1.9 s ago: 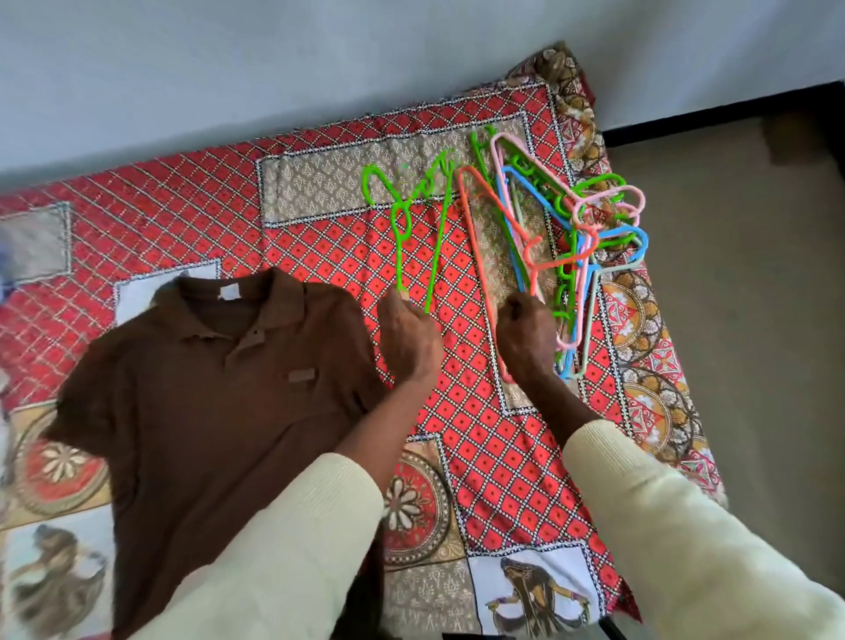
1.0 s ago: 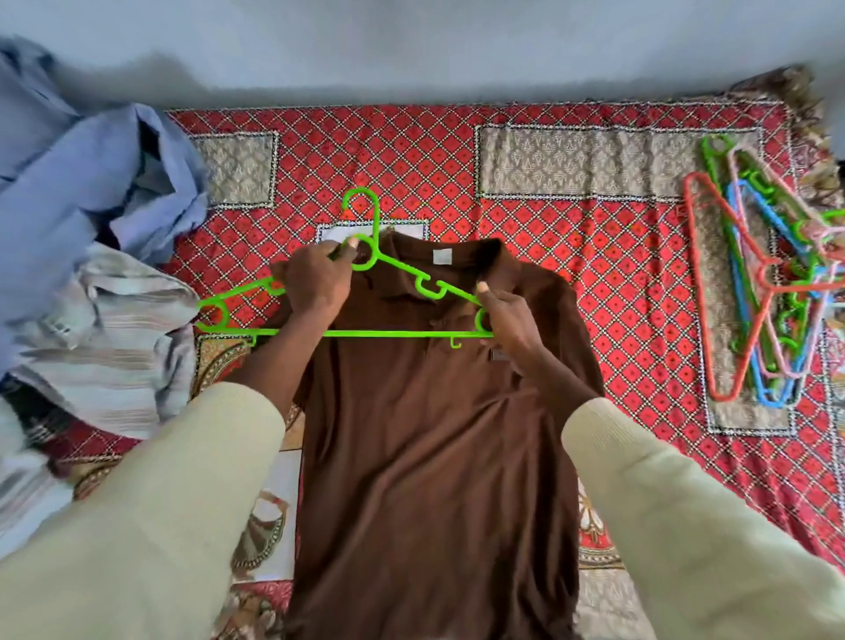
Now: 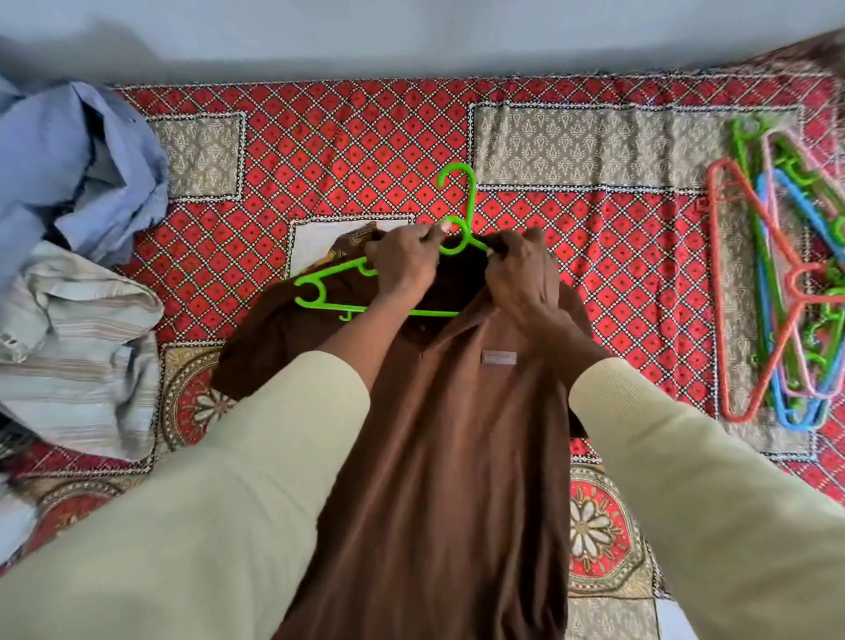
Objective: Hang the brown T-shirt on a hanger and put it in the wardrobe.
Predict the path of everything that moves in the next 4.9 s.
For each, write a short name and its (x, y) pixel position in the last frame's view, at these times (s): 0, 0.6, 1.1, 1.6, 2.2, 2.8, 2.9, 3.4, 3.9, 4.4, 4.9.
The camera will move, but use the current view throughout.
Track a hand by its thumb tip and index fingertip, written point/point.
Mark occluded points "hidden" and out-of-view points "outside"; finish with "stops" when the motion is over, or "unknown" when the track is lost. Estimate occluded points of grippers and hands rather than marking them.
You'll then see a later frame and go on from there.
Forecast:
bright green plastic hanger: (453, 247) (483, 259) (493, 260) (499, 250) (509, 244) (439, 238) (439, 245) stops
brown polo T-shirt: (442, 435) (432, 445) (429, 451) (423, 447) (425, 452) (417, 446) (417, 448) (411, 448) (411, 446) (416, 451) (423, 448)
left hand: (444, 215)/(430, 248) (349, 244)/(345, 251) (342, 267)/(339, 266) (329, 253)/(327, 253) (330, 274)/(336, 276) (364, 232)/(366, 231) (359, 246)/(358, 236) (404, 314)/(409, 302) (406, 313)/(408, 315) (413, 315)/(416, 318) (415, 314)/(417, 314)
right hand: (493, 252)/(494, 236) (487, 248)/(486, 251) (500, 250)/(503, 256) (508, 244)/(514, 245) (510, 236)/(513, 241) (442, 231)/(458, 221) (457, 238)/(473, 227) (431, 317)/(435, 311) (417, 324)/(427, 339) (422, 329)/(429, 333) (436, 324)/(430, 326)

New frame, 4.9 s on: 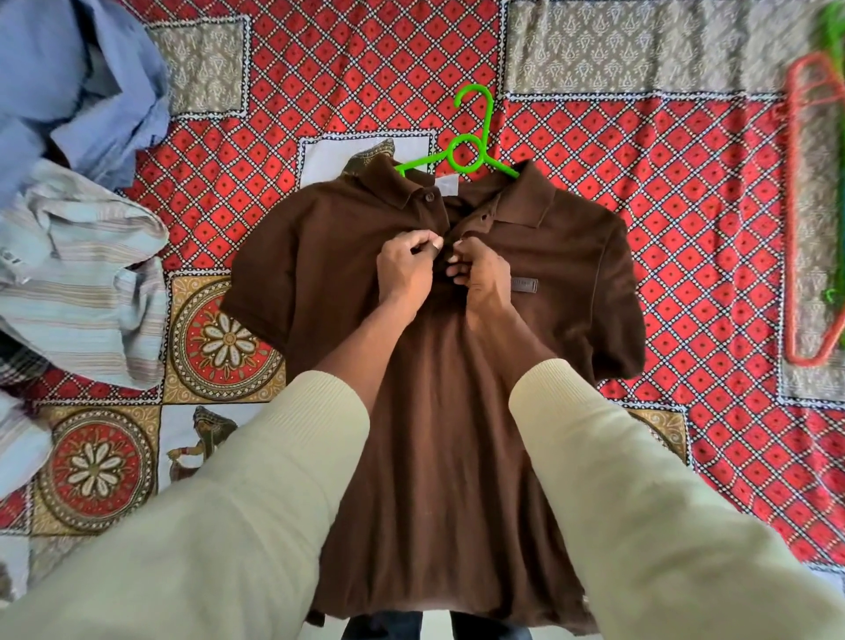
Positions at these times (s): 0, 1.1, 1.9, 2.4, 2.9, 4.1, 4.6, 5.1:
brown polo T-shirt: (442, 389) (424, 387) (410, 382) (414, 381) (411, 387) (418, 382) stops
left hand: (435, 240)/(438, 242) (429, 237)/(435, 250) (429, 199)/(432, 174) (437, 185)/(426, 190) (443, 192)/(436, 193) (443, 187)/(445, 199) (443, 193)/(441, 197) (435, 194)/(437, 203)
right hand: (459, 251)/(452, 251) (443, 248)/(439, 253) (463, 191)/(457, 219) (447, 198)/(441, 192) (444, 208)/(445, 206) stops

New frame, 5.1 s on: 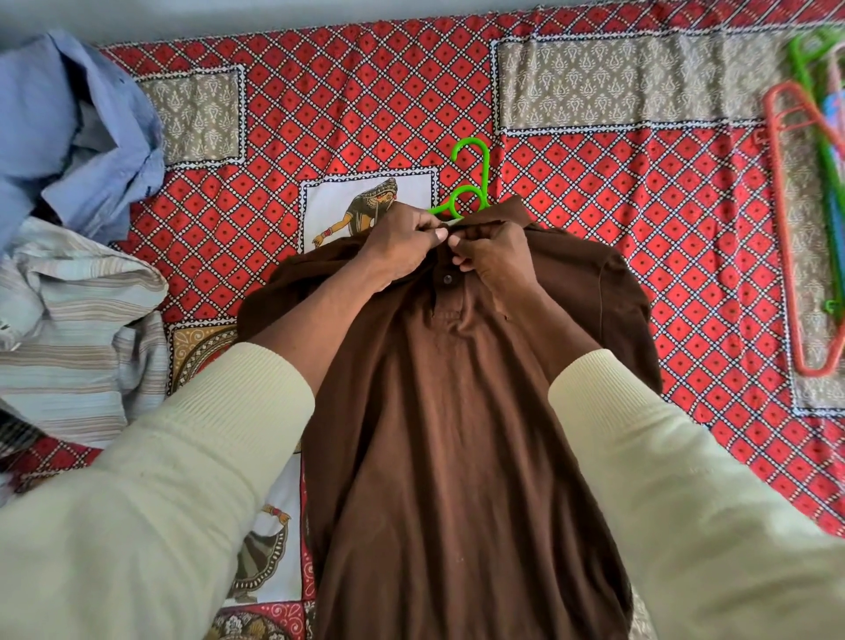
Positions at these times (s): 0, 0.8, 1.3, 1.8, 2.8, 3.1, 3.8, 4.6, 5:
bright green plastic hanger: (467, 205) (467, 205) (456, 195) (395, 50) hidden hidden hidden hidden hidden
left hand: (444, 232)/(447, 240) (423, 199)/(416, 202) (389, 182)/(376, 202) (360, 152)/(327, 99) unknown
right hand: (455, 242)/(451, 245) (479, 230)/(475, 241) (475, 174)/(477, 169) (403, 13)/(429, 14) unknown

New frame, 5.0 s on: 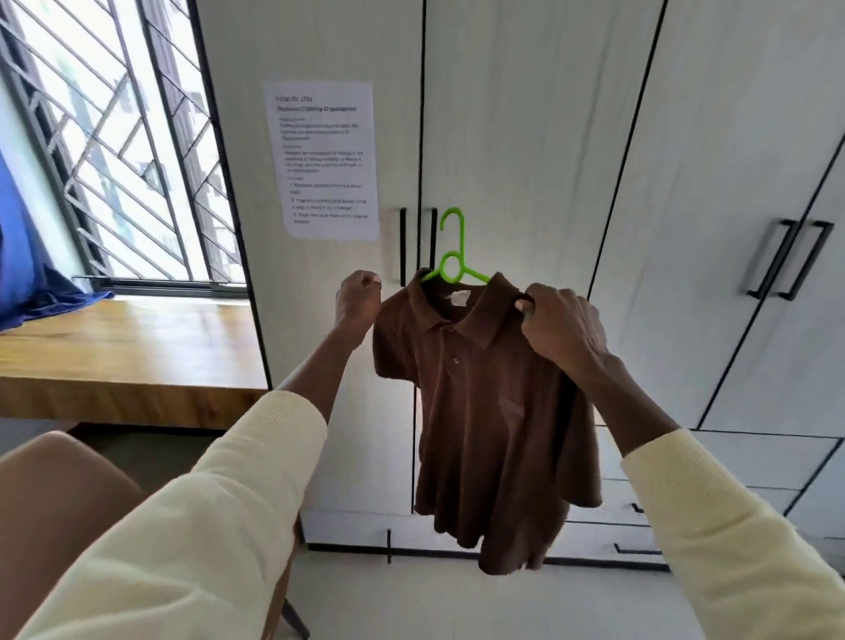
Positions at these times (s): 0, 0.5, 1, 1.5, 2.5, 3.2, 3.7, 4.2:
bright green plastic hanger: (452, 272) (465, 257) (477, 276) (430, 267) (306, 260) (349, 257) (322, 240) (371, 256)
brown polo T-shirt: (491, 416) (487, 361) (526, 389) (490, 420) (351, 392) (389, 396) (303, 373) (358, 359)
wardrobe door with paper notice: (323, 251) (332, 243) (334, 264) (256, 308) (194, 268) (168, 260) stops
plain grey wardrobe door: (522, 218) (522, 218) (522, 218) (522, 218) (522, 218) (522, 218) (524, 254) (541, 286)
left hand: (375, 286)/(385, 285) (411, 228)/(415, 241) (390, 251)/(390, 257) (270, 281)/(240, 279) (181, 277)/(154, 260) (302, 283)/(291, 294) (282, 262)/(263, 264) (329, 283)/(308, 284)
right hand: (525, 298)/(530, 302) (528, 273)/(529, 281) (549, 282)/(551, 291) (500, 268)/(506, 279) (384, 269)/(391, 281) (434, 254)/(437, 262) (429, 226)/(426, 237) (456, 254)/(484, 262)

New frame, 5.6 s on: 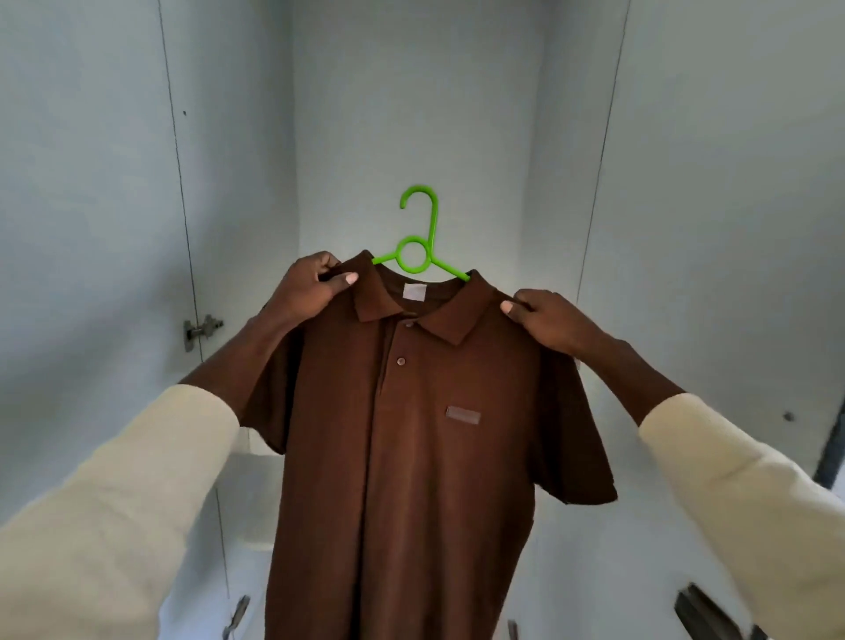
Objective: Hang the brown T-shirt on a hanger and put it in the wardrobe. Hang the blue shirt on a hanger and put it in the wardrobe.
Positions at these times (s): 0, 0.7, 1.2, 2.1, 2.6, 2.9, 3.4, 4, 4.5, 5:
bright green plastic hanger: (413, 260) (480, 38) outside (518, 12) outside hidden hidden hidden hidden hidden
brown polo T-shirt: (409, 462) (485, 196) (519, 126) (522, 164) (518, 191) (518, 191) hidden hidden hidden hidden
left hand: (355, 276)/(344, 282) (448, 121)/(440, 96) (500, 85)/(496, 54) (489, 108)/(489, 76) (464, 159)/(463, 130) (432, 271)/(428, 250) outside unknown
right hand: (505, 300)/(521, 324) (535, 26)/(542, 31) outside (555, 31)/(586, 2) (497, 138)/(509, 91) (462, 289)/(461, 276) outside unknown

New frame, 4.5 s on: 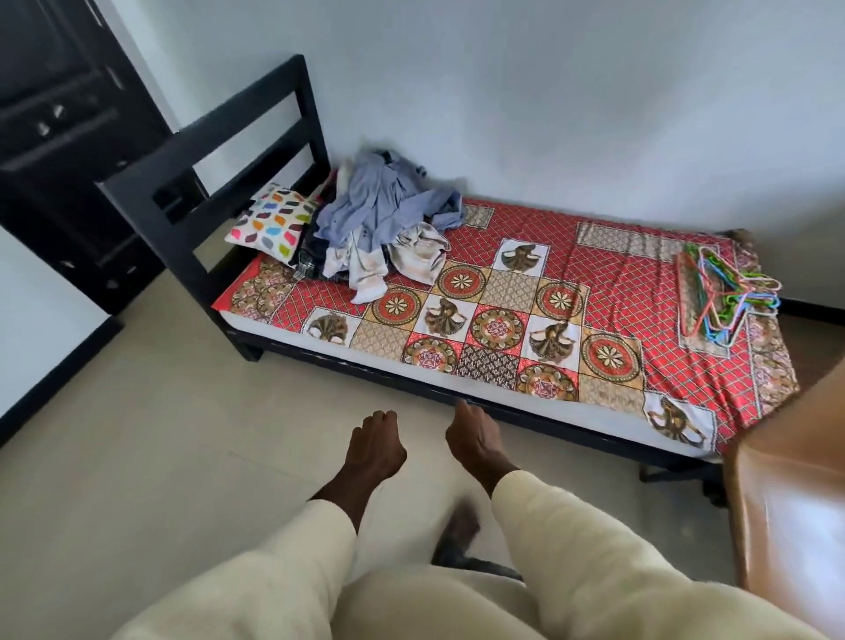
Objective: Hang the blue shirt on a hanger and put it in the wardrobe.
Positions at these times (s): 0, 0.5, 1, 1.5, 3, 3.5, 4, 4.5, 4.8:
light blue button-up shirt: (380, 205) (380, 205) (380, 205) (383, 200) (392, 205) (399, 186) (469, 214) (493, 214) (490, 228)
left hand: (391, 442)/(391, 424) (386, 278)/(384, 272) (360, 200)/(362, 202) (369, 194)/(351, 191) (384, 146)/(390, 154) (400, 76)/(399, 73) (461, 117)/(455, 99) (433, 76)/(435, 63) (450, 59)/(451, 40)
right hand: (464, 422)/(458, 417) (452, 262)/(450, 255) (419, 193)/(424, 183) (401, 198)/(404, 196) (439, 186)/(446, 164) (432, 132)/(435, 141) (473, 63)/(477, 60) (561, 102)/(554, 94) (601, 102)/(607, 97)

